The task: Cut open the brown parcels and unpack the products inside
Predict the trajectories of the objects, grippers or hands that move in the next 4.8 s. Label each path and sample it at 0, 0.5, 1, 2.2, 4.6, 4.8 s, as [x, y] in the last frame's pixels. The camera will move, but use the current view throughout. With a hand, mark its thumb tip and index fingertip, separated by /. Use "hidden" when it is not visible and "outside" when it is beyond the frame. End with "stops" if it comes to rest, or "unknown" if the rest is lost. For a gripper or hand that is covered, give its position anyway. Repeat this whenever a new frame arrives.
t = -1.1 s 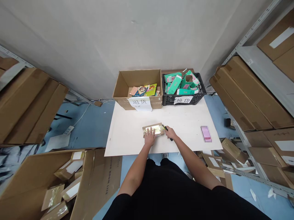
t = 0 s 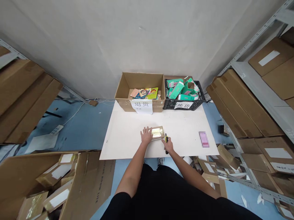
small taped brown parcel: [155, 133] [153, 133] [155, 133] [155, 133] [148, 135] [147, 135]
black and yellow utility knife: [166, 144] [168, 135] [169, 127] [170, 139] [177, 139] [177, 139]
left hand: [152, 134]/[152, 128] [150, 139]/[151, 134] [159, 139]/[156, 133] [158, 139]/[158, 133] [145, 135]/[145, 131] [144, 135]/[145, 131]

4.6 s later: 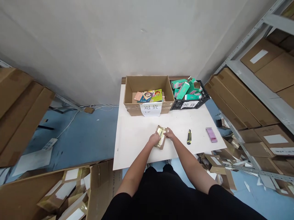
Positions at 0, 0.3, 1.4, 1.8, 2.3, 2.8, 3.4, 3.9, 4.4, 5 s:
left hand: [158, 138]/[156, 133] [157, 138]/[157, 134] [156, 140]/[156, 139] [155, 140]/[156, 138] [151, 140]/[150, 134] [155, 149]/[156, 143] [156, 148]/[157, 143] [155, 147]/[156, 139] [156, 151]/[156, 152] [156, 151]/[156, 152]

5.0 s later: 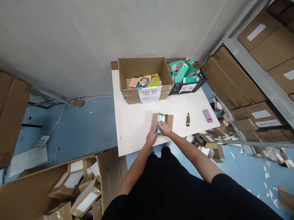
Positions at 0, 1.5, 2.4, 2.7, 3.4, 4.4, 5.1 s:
left hand: [158, 135]/[158, 135] [158, 133]/[161, 132] [158, 132]/[161, 128] [157, 132]/[160, 127] unknown
right hand: [161, 133]/[158, 125] [164, 130]/[163, 122] [165, 121]/[163, 114] [165, 127]/[160, 120] [165, 126]/[160, 119] [164, 118]/[162, 111] [162, 118]/[157, 111]

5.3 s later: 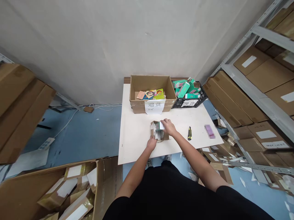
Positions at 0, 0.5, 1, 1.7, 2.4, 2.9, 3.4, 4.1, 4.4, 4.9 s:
small taped brown parcel: [158, 131] [145, 130] [143, 131] [141, 130] stops
green and white product box: [160, 127] [167, 122] [168, 126] [173, 122] [172, 121] [172, 123] [182, 123] stops
white tumbler with silver lid: hidden hidden hidden hidden [169, 124] [169, 123] [188, 105] stops
left hand: [157, 143]/[158, 141] [141, 143]/[144, 140] [137, 144]/[140, 134] [168, 120]/[168, 117] [165, 124]/[164, 120] [170, 129]/[166, 120] unknown
right hand: [164, 129]/[160, 122] [169, 124]/[165, 117] [169, 130]/[170, 124] [171, 129]/[171, 123] [173, 124]/[169, 122] [169, 126]/[169, 123] [187, 101]/[191, 97] [193, 115]/[189, 97] [195, 115]/[194, 98] [191, 116]/[193, 98]

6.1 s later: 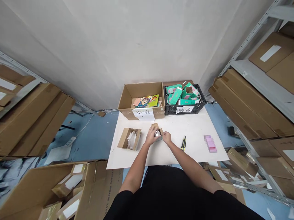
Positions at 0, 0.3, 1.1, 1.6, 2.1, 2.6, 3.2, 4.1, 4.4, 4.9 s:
small taped brown parcel: [130, 139] [130, 139] [130, 139] [130, 139] [130, 139] [130, 139] [130, 139] [139, 140] [163, 137] [282, 204]
green and white product box: [158, 133] [156, 133] [156, 135] [160, 127] [172, 91] stops
left hand: [158, 135]/[157, 127] [154, 134]/[154, 129] [157, 140]/[157, 133] [159, 130]/[157, 126] [169, 93]/[168, 87] [169, 94]/[169, 85] [145, 116]/[142, 108] [134, 153]/[137, 151] [155, 149]/[158, 146] [261, 205]/[267, 210]
right hand: [162, 132]/[162, 136] [160, 134]/[160, 134] [161, 138]/[161, 133] [161, 129]/[164, 128] [173, 91]/[175, 90] [174, 89]/[180, 83] [157, 114]/[158, 106] [143, 155]/[140, 149] [165, 152]/[163, 150] outside/[271, 219]

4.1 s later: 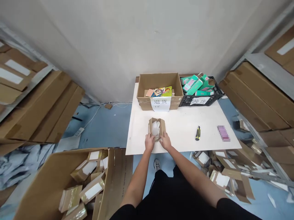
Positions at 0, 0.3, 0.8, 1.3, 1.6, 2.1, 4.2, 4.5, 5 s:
small taped brown parcel: [157, 128] [184, 125] outside outside hidden hidden hidden hidden hidden
brown parcel with white label: hidden hidden hidden hidden hidden hidden [99, 158] [87, 162] [53, 161]
left hand: [155, 139]/[157, 137] [178, 134]/[180, 132] [283, 183]/[289, 187] outside outside [211, 137]/[215, 129] [104, 163]/[101, 159] [91, 169]/[90, 163] [63, 175]/[59, 167]
right hand: [162, 142]/[159, 137] [187, 138]/[185, 136] outside/[292, 195] outside outside [223, 137]/[224, 128] [107, 160]/[102, 158] [98, 165]/[88, 163] [77, 163]/[60, 163]

